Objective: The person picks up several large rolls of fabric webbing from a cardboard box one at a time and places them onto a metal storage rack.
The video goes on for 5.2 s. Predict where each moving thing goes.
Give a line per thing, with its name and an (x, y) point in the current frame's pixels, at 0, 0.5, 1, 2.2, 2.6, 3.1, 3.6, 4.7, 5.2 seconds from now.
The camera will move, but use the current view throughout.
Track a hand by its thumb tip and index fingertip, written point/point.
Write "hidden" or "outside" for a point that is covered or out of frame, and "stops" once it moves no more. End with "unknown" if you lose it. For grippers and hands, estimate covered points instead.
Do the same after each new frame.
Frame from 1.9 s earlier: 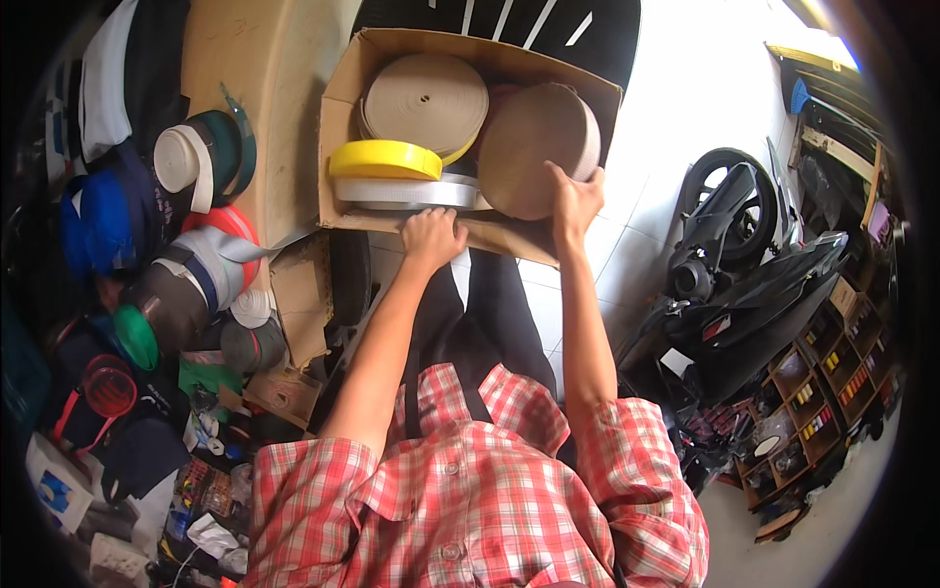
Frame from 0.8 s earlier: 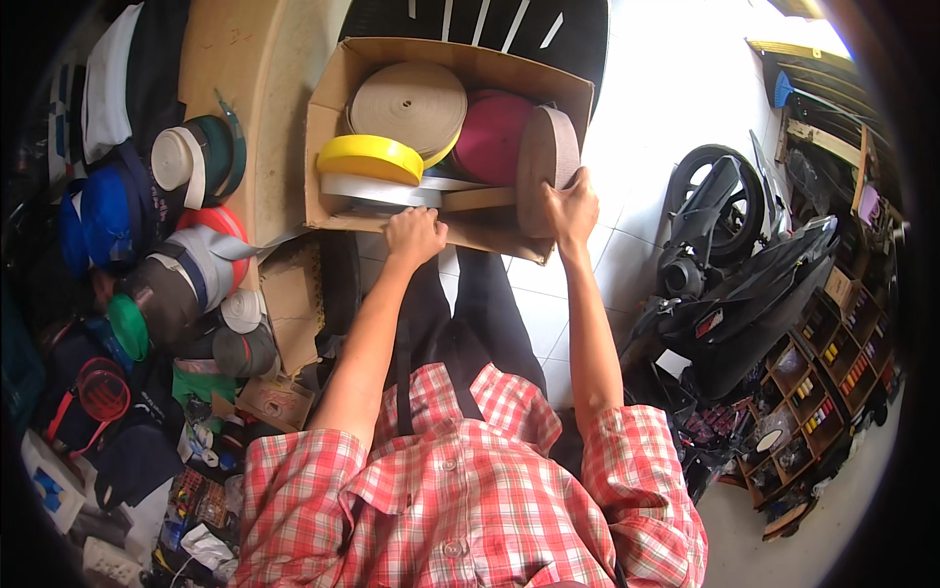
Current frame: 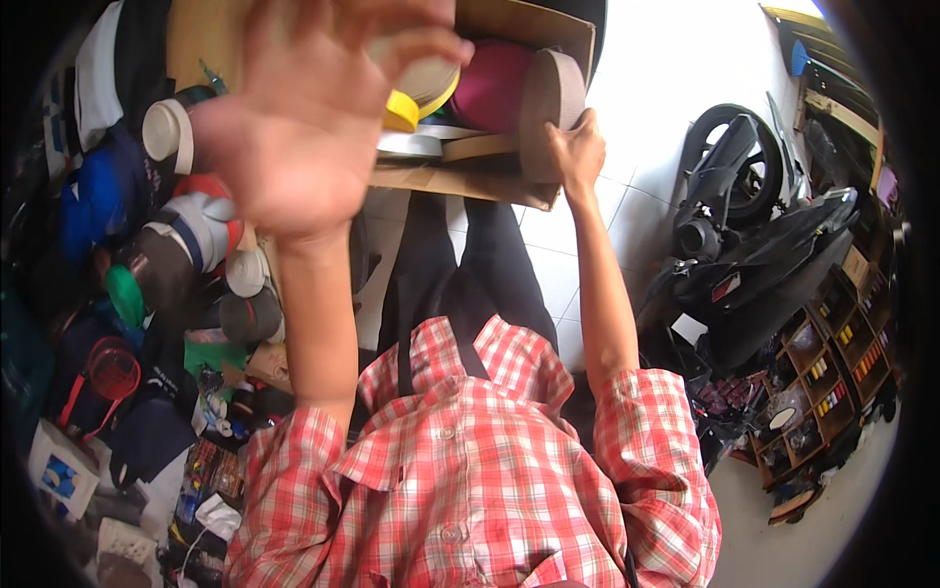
large taupe webbing roll: (551, 115) (546, 115) (544, 114) (425, 207) (421, 206) (423, 201) stops
right hand: (550, 126)/(575, 128) (547, 123)/(575, 128) (546, 120)/(574, 127) (485, 188)/(495, 196) (516, 143)/(510, 132) (509, 153)/(499, 136) (512, 153)/(501, 135) (465, 158)/(469, 159) (498, 137)/(478, 147)

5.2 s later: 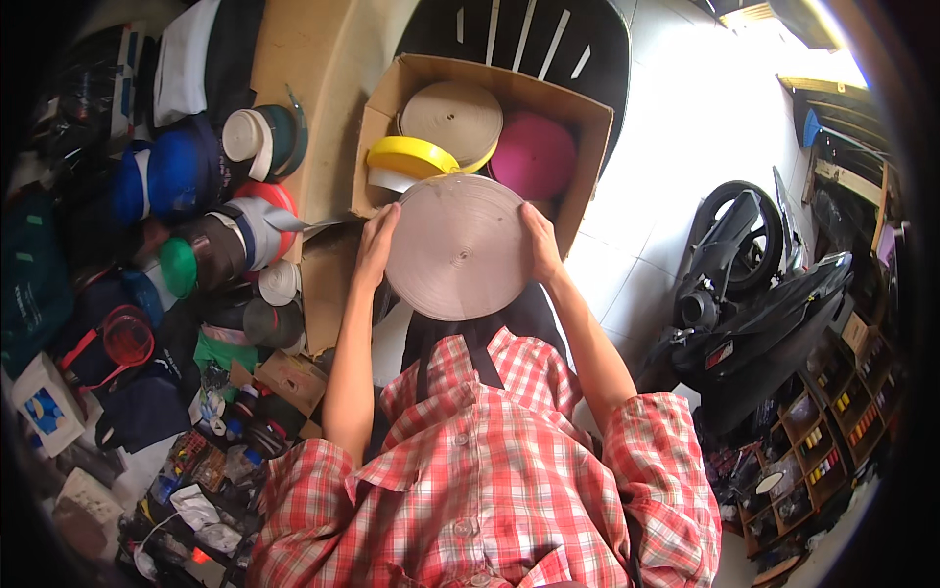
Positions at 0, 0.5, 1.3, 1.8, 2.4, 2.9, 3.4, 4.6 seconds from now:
large taupe webbing roll: (460, 250) (436, 243) (335, 333) (244, 405) (199, 491) (222, 482) (273, 390) (368, 464)
left hand: (390, 206)/(405, 204) (362, 256)/(349, 215) (292, 385)/(254, 323) (227, 438)/(185, 367) (223, 488)/(163, 496) (258, 492)/(188, 472) (219, 432)/(195, 382) (294, 509)/(285, 471)
right hand: (523, 204)/(506, 210) (515, 205)/(505, 182) (441, 257)/(418, 226) (292, 443)/(243, 362) (243, 497)/(180, 498) (271, 493)/(211, 500) (358, 388)/(348, 290) (410, 427)/(380, 426)

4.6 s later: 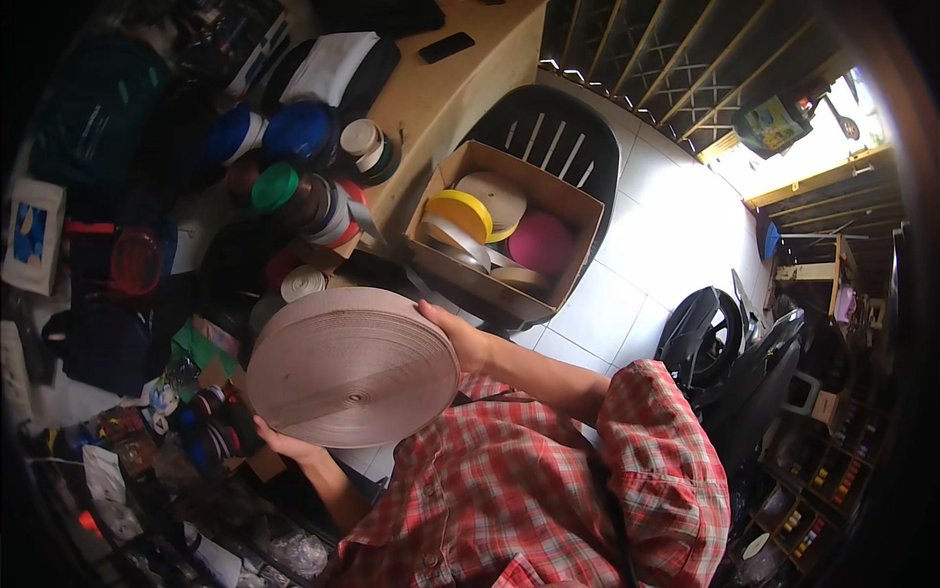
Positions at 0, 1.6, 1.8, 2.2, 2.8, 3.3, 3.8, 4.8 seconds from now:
large taupe webbing roll: (352, 370) outside outside hidden hidden hidden hidden hidden
left hand: (249, 416)/(259, 380) outside outside unknown
right hand: (417, 299)/(383, 325) (225, 545)/(215, 533) (188, 548)/(190, 551) (120, 587)/outside unknown

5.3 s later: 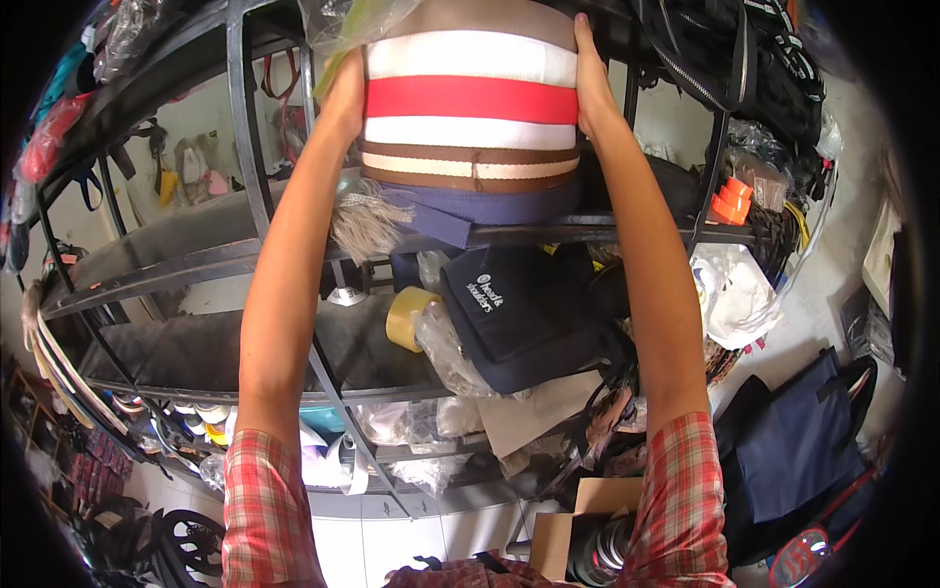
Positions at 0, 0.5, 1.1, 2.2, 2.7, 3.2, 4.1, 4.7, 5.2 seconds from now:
left hand: (354, 28)/(377, 41) (355, 26)/(367, 30) (354, 46)/(366, 43) (404, 255)/(406, 182) (331, 296)/(333, 269) (480, 543)/(458, 551) unknown
right hand: (577, 16)/(543, 32) (571, 14)/(541, 32) (577, 88)/(578, 74) (541, 245)/(559, 180) (535, 276)/(553, 229) (552, 555)/(550, 556) unknown

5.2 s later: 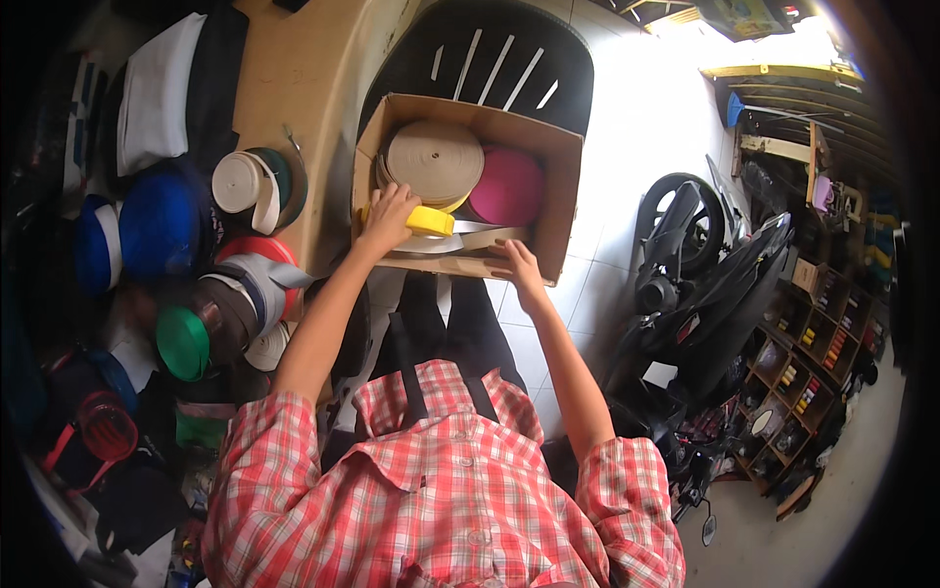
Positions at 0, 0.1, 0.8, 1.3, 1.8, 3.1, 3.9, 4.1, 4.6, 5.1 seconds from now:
beige webbing roll: (435, 159) (435, 159) (434, 160) (481, 170) (535, 220) (524, 179) hidden hidden hidden hidden
gray webbing roll: hidden hidden hidden (411, 159) (426, 166) (449, 168) (527, 184) stops
large golden yellow webbing roll: (452, 204) (452, 204) (452, 204) (452, 204) (452, 204) (452, 204) (424, 172) (424, 174) (422, 170) (458, 217)
left hand: (402, 227)/(415, 200) (401, 248)/(417, 225) (414, 191)/(398, 175) (403, 182)/(400, 168) (403, 186)/(373, 181) (444, 177)/(408, 170) (395, 180)/(375, 192) (403, 176)/(391, 187) (411, 178)/(388, 179) (402, 235)/(399, 213)
right hand: (508, 241)/(496, 240) (505, 228)/(495, 229) (455, 176)/(470, 189) (505, 190)/(509, 188) (548, 243)/(562, 240) (517, 208)/(541, 183) (547, 201)/(556, 202) (542, 207)/(560, 217) (534, 228)/(546, 242) (520, 214)/(504, 202)

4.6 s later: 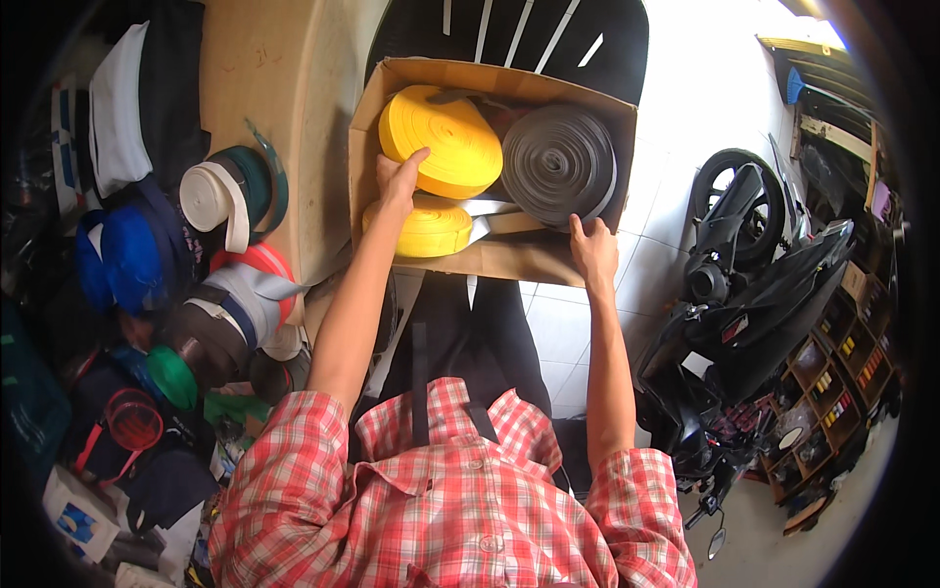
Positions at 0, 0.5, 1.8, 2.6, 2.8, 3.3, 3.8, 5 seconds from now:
large golden yellow webbing roll: (441, 141) (474, 212) (450, 413) (349, 507) (333, 507) (386, 423) (465, 278) (530, 228)
left hand: (427, 151)/(402, 151) (400, 241)/(400, 208) (417, 407)/(440, 347) (335, 509)/(317, 467) (336, 515)/(313, 482) (365, 481)/(332, 450) (421, 324)/(402, 289) unknown
right hand: (574, 217)/(588, 232) (553, 213)/(535, 190) (454, 510)/(411, 482) (366, 528)/(356, 484) (344, 516)/(332, 478) (430, 383)/(430, 354) (512, 238)/(504, 237) (605, 252)/(583, 228)

